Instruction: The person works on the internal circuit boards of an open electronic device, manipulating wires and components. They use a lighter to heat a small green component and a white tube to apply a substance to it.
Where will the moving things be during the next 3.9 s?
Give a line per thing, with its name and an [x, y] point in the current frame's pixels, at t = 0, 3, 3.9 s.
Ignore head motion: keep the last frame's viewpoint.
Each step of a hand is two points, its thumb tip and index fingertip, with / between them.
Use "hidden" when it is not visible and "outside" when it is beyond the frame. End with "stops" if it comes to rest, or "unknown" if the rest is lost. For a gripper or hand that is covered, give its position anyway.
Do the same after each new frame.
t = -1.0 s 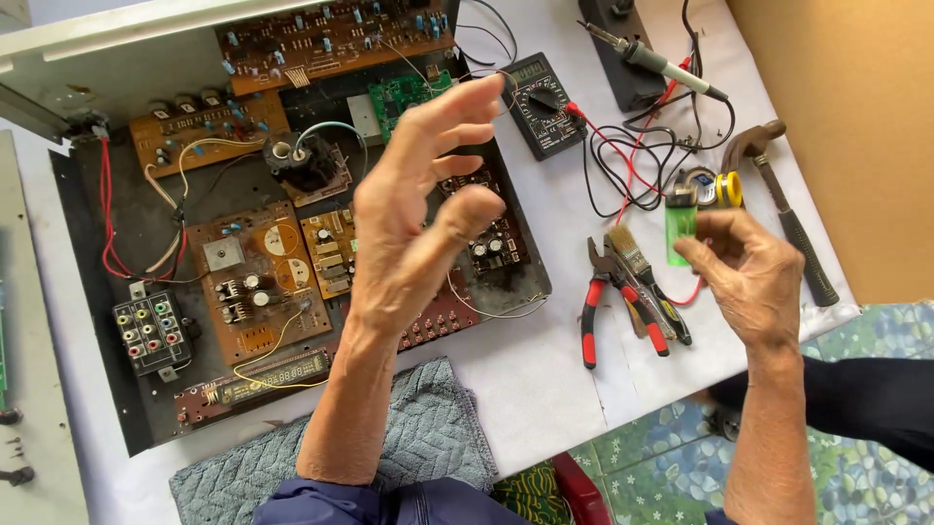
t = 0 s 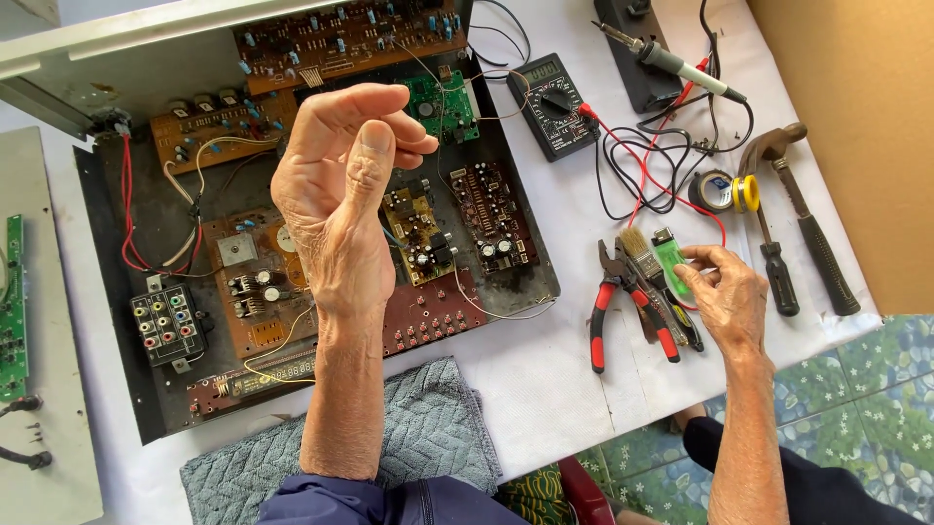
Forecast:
green lighter: [673, 267] [673, 290] [673, 290]
left hand: [378, 131]/[395, 102] [570, 344]/[575, 339] [571, 349]/[576, 339]

